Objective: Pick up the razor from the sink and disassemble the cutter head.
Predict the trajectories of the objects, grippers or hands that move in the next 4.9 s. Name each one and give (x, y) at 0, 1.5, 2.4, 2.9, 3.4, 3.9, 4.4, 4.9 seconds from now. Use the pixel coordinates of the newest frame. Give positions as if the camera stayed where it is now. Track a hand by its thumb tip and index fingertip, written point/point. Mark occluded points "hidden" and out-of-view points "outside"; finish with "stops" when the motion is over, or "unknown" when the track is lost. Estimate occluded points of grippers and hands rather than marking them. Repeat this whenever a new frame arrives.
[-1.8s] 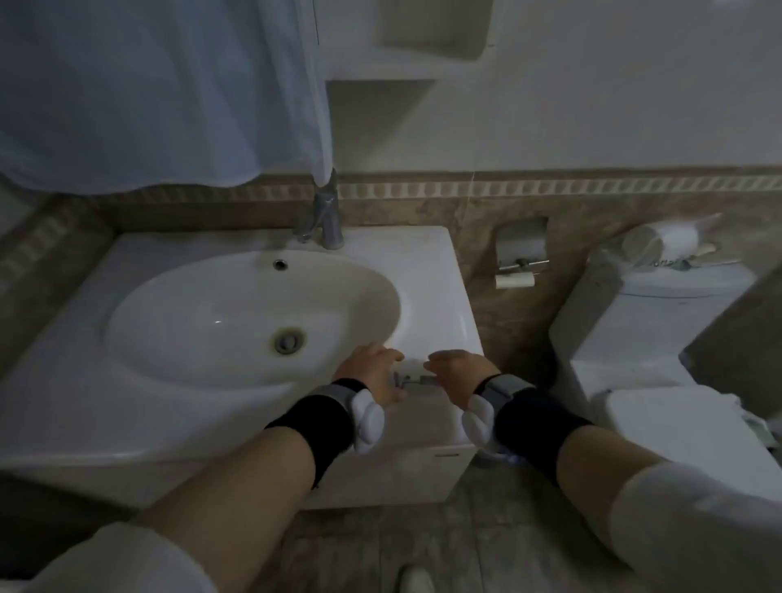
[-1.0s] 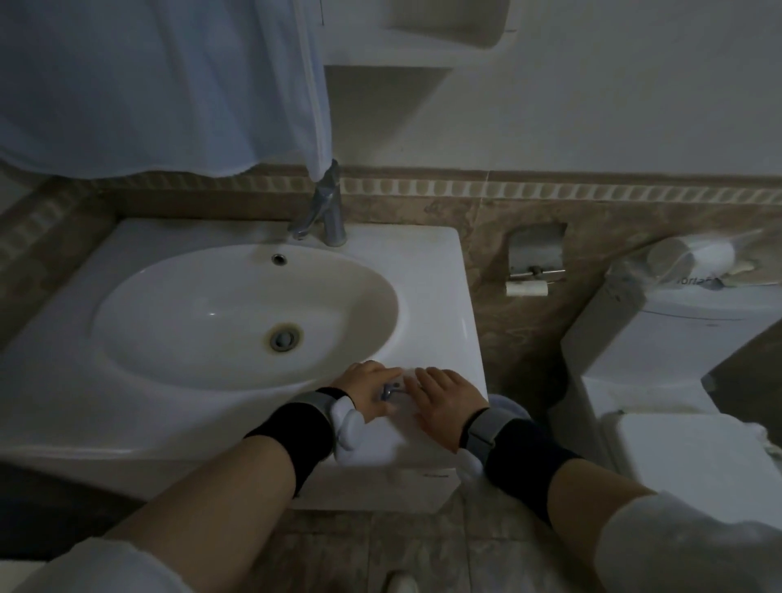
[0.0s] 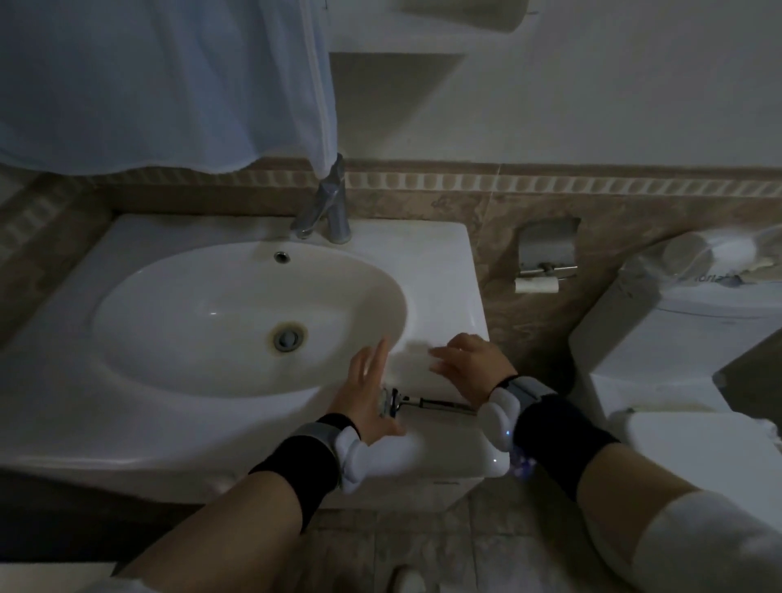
razor handle: (436, 405) (422, 398) (437, 429) (429, 427) (425, 417) (422, 412) (429, 413) (425, 390)
black razor cartridge: (393, 402) (391, 392) (400, 398) (398, 402) (396, 399) (394, 395) (394, 392) (358, 394)
left hand: (407, 427)/(386, 331) (399, 418)/(390, 376) (403, 413)/(407, 382) (403, 414)/(409, 382) (403, 410)/(408, 382) (400, 412)/(406, 382) (398, 409)/(407, 380) (371, 410)/(365, 385)
right hand: (428, 368)/(431, 354) (415, 394)/(410, 384) (410, 384)/(412, 431) (405, 389)/(423, 432) (401, 385)/(422, 426) (406, 380)/(414, 424) (403, 380)/(423, 423) (412, 397)/(421, 395)

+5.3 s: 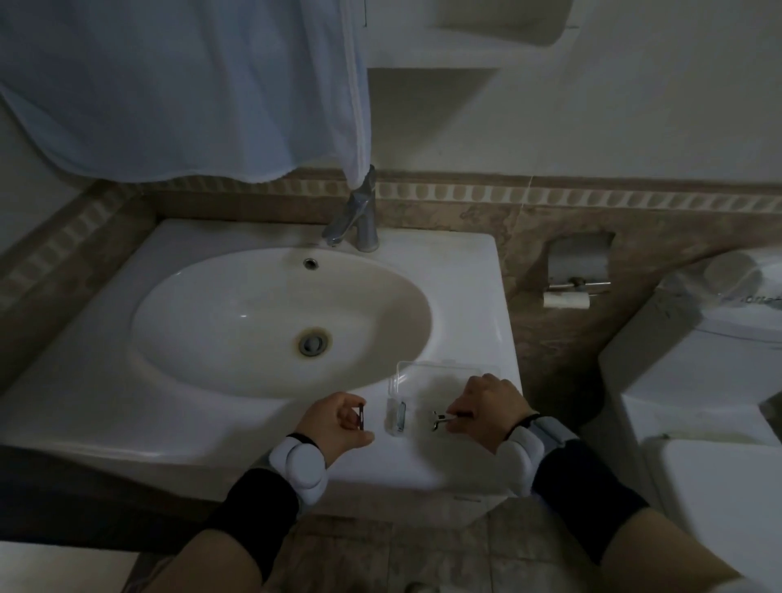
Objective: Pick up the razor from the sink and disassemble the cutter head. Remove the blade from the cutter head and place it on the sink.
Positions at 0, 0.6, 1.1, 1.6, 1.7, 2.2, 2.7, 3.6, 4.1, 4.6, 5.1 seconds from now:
razor handle: (452, 417) (456, 422) hidden hidden hidden hidden (438, 431) (438, 431) (438, 431) hidden hidden
black razor cartridge with green strip: (402, 416) (402, 416) hidden hidden hidden hidden (402, 403) (418, 378) (417, 392) (417, 396) (418, 399)
small clear blade cover: (395, 416) (395, 416) (395, 416) (400, 424) (401, 423) (388, 418) (391, 402) (406, 383) (404, 393) (406, 400) (408, 406)
left hand: (373, 439)/(367, 406) (367, 441)/(360, 403) (365, 442)/(357, 395) (365, 443)/(357, 394) (366, 443)/(356, 394) (405, 438)/(407, 395) (409, 419)/(398, 373) (424, 397)/(416, 363) (433, 404)/(415, 370) (426, 409)/(416, 371) (432, 414)/(421, 383)
right hand: (442, 416)/(442, 407) (442, 424)/(445, 403) (406, 411)/(396, 392) (413, 425)/(386, 397) (414, 423)/(386, 395) (427, 475)/(418, 439) (409, 413)/(414, 411) (424, 377)/(410, 382) (422, 388)/(416, 389) (416, 394)/(419, 402) (421, 400)/(423, 409)

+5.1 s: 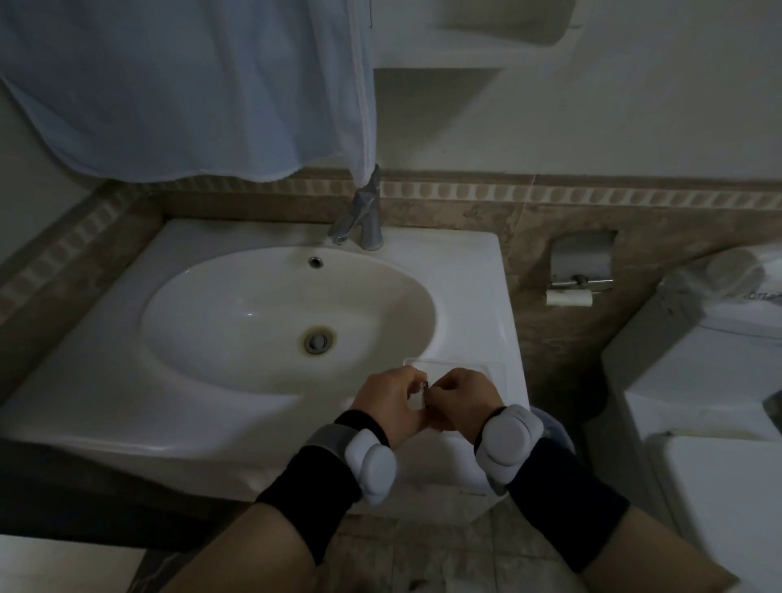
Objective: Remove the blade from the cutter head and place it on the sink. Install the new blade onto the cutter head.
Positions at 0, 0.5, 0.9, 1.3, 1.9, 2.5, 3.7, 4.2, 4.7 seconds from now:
razor handle: hidden hidden hidden hidden hidden hidden (468, 416) (468, 401) (450, 387)
black razor cartridge with green strip: (424, 393) (425, 394) (429, 403) (447, 396) (442, 386) (433, 393) (418, 402) (410, 395) (419, 379)
small clear blade cover: (415, 399) (417, 406) (420, 412) (358, 399) (326, 416) hidden hidden hidden hidden
left hand: (438, 407)/(427, 378) (441, 416)/(428, 383) (446, 423)/(434, 388) (379, 420)/(363, 385) (340, 434)/(335, 396) (439, 410)/(430, 360) (425, 414)/(419, 384) (414, 402)/(409, 379) (419, 392)/(422, 369)
right hand: (428, 394)/(430, 402) (422, 394)/(425, 414) (434, 404)/(441, 424) (450, 395)/(443, 405) (445, 386)/(439, 393) (436, 394)/(429, 399) (466, 414)/(461, 402) (467, 398)/(466, 391) (452, 386)/(451, 380)

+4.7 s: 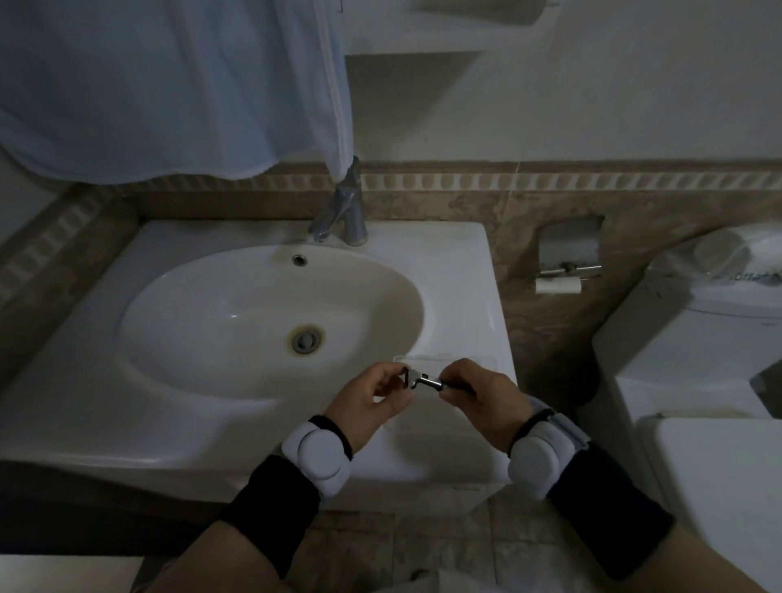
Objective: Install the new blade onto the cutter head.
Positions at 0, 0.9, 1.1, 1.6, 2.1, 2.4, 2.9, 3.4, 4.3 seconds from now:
razor handle: (437, 385) (434, 381) (433, 382) (432, 384) (433, 390) (434, 393) (436, 397) (438, 406) (435, 393)
black razor cartridge with green strip: (406, 378) (406, 371) (407, 374) (404, 377) (404, 380) (405, 383) (407, 388) (409, 399) (407, 385)
left hand: (406, 391)/(408, 367) (407, 385)/(414, 365) (410, 385)/(413, 369) (412, 389)/(409, 374) (409, 394)/(412, 376) (407, 403)/(414, 383) (403, 408)/(410, 374) (411, 414)/(419, 388) (404, 396)/(412, 370)
right hand: (439, 384)/(438, 378) (434, 388)/(433, 388) (434, 392)/(436, 390) (433, 392)/(436, 391) (434, 398)/(436, 398) (435, 402)/(437, 401) (436, 400)/(434, 394) (440, 409)/(439, 404) (436, 397)/(440, 402)

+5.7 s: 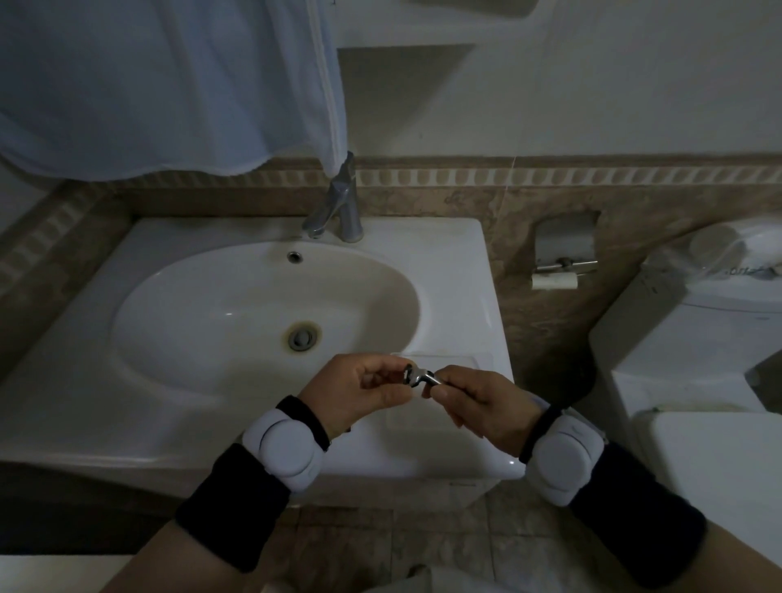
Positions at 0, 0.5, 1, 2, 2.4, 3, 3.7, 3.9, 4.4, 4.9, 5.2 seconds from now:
razor handle: (434, 380) (433, 384) (429, 389) (432, 387) (438, 383) (437, 384) (434, 385) (432, 385) (434, 389) (453, 377) (459, 381)
black razor cartridge with green strip: (409, 374) (408, 378) (403, 386) (407, 383) (407, 377) (407, 377) (408, 380) (407, 382) (403, 379) (429, 366) (437, 369)
left hand: (407, 395)/(416, 363) (408, 395)/(416, 370) (407, 405)/(418, 386) (407, 404)/(418, 369) (409, 405)/(415, 372) (403, 399)/(417, 372) (409, 400)/(418, 360) (407, 403)/(419, 366) (402, 402)/(409, 368) (393, 431)/(397, 407) (392, 430)/(393, 408)
right hand: (430, 380)/(425, 392) (423, 380)/(430, 399) (416, 387)/(421, 399) (424, 390)/(420, 410) (428, 382)/(422, 392) (430, 383)/(422, 391) (424, 387)/(428, 402) (422, 386)/(427, 402) (425, 397)/(421, 390) (446, 387)/(453, 385) (454, 392)/(455, 384)

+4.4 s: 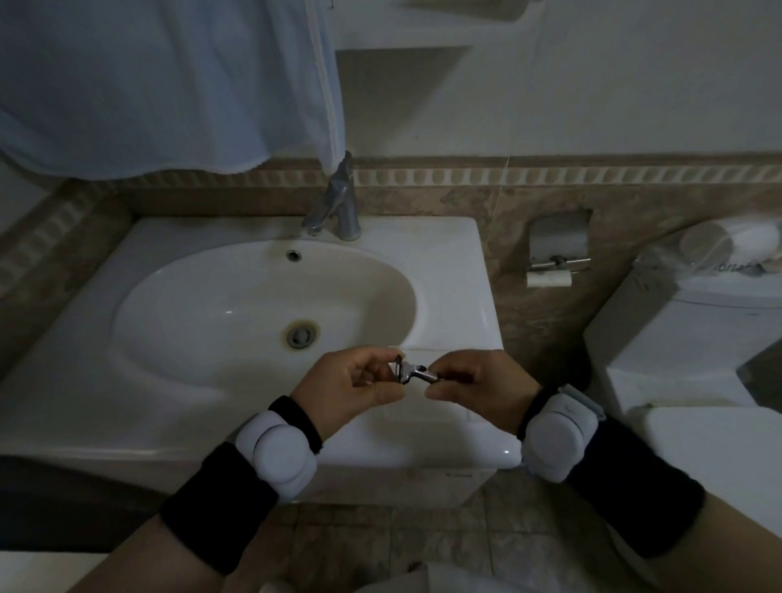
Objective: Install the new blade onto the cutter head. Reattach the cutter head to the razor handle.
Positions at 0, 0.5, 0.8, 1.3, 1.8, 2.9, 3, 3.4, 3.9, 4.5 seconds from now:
razor handle: (430, 377) (449, 367) (455, 371) (450, 386) (430, 402) hidden hidden hidden hidden hidden
black razor cartridge with green strip: (400, 368) (426, 357) (433, 360) (422, 377) (403, 403) hidden hidden hidden hidden hidden
left hand: (399, 390)/(405, 357) (391, 420)/(395, 397) (390, 420)/(390, 399) (389, 418)/(390, 401) (385, 417)/(390, 399) (276, 406)/(273, 409) (285, 407)/(281, 410) (322, 403)/(301, 429) (326, 410)/(307, 405) (319, 411)/(309, 400)
right hand: (422, 384)/(418, 378) (442, 377)/(449, 375) (449, 381)/(450, 374) (441, 391)/(437, 375) (424, 402)/(423, 396) (327, 407)/(325, 379) (326, 415)/(326, 384) (330, 419)/(341, 382) stops

